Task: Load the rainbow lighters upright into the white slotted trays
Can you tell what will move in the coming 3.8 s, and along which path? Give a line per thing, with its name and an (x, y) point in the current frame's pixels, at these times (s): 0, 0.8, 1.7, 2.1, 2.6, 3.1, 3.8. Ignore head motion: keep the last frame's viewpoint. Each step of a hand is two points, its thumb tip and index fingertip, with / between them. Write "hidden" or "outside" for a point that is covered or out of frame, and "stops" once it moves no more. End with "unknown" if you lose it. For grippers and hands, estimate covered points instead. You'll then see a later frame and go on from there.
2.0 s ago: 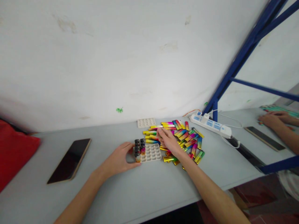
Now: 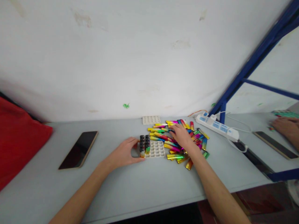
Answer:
blue and gold lighter: (171, 129) (170, 130) (164, 134) (166, 135) (157, 145) (150, 149) (147, 153)
right hand: (171, 131)/(168, 129) (168, 124)/(168, 121) (156, 132)/(160, 140) (157, 131)/(161, 139) (151, 144)/(160, 148) (146, 155)/(149, 153) (175, 129)/(172, 128)

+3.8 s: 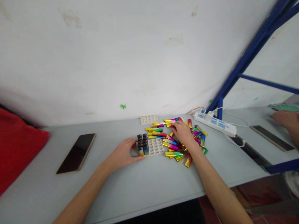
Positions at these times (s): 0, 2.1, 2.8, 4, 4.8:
white slotted tray: (152, 147) hidden (151, 154) stops
red and gold lighter: (170, 125) (159, 130) (150, 140) stops
right hand: (173, 128)/(170, 127) (158, 124)/(155, 136) (150, 140)/(152, 139) (160, 132)/(159, 131) (159, 122)/(161, 135)

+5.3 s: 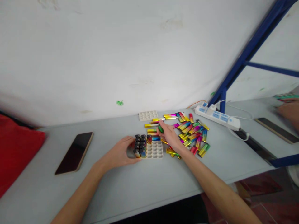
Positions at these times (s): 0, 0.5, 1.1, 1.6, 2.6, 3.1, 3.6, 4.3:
white slotted tray: (151, 150) (151, 150) (151, 151) (152, 151) (151, 147) (152, 142) stops
green and gold lighter: (161, 129) (160, 130) (155, 141) (150, 141) (150, 135) stops
gold lighter: hidden hidden hidden hidden (161, 117) (164, 115) (177, 115) (171, 121)
left hand: (140, 159)/(137, 149) (140, 159)/(137, 148) (140, 159)/(137, 148) (141, 158)/(137, 148) (141, 159)/(136, 148) (144, 152)/(136, 144) unknown
right hand: (158, 119)/(160, 134) (157, 124)/(161, 135) (149, 137)/(156, 139) (147, 145)/(153, 144) (161, 120)/(159, 120) (165, 116)/(164, 113) (168, 113)/(165, 120) (162, 120)/(166, 127)

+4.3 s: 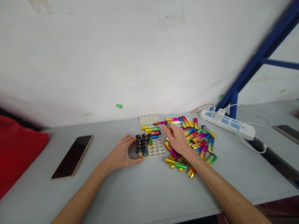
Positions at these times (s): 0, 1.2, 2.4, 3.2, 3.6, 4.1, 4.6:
gold lighter: (170, 129) (146, 147) (143, 143) stops
red and gold lighter: (154, 133) (154, 133) (161, 131) (166, 133) (169, 134) (157, 146) (153, 144)
right hand: (163, 126)/(167, 134) (157, 145)/(162, 147) (163, 127)/(165, 127) unknown

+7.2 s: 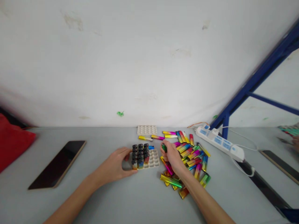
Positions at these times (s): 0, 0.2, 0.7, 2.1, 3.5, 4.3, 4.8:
green and gold lighter: (164, 148) (162, 147) (164, 145) (144, 170) stops
magenta and gold lighter: (171, 136) (171, 136) (171, 136) (171, 136) (169, 134) (167, 140) (168, 145)
right hand: (161, 138)/(164, 153) (161, 137)/(160, 152) (164, 137)/(159, 148) (160, 144)/(161, 148) (168, 135)/(166, 134) (161, 137)/(164, 146) (161, 140)/(165, 150)

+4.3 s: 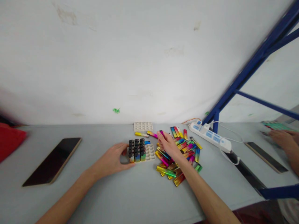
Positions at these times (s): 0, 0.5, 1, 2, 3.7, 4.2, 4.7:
white slotted tray: (143, 154) (143, 154) (140, 160) stops
magenta and gold lighter: (162, 134) (163, 139) (152, 146) (147, 147) stops
magenta and gold lighter: (152, 134) (152, 134) (152, 134) (154, 134) (162, 139) (156, 139) (150, 149)
right hand: (156, 132)/(160, 141) (156, 135)/(160, 145) (150, 140)/(157, 148) (158, 137)/(156, 135) (160, 130)/(160, 144) (153, 138)/(152, 140) (146, 151)/(151, 150)

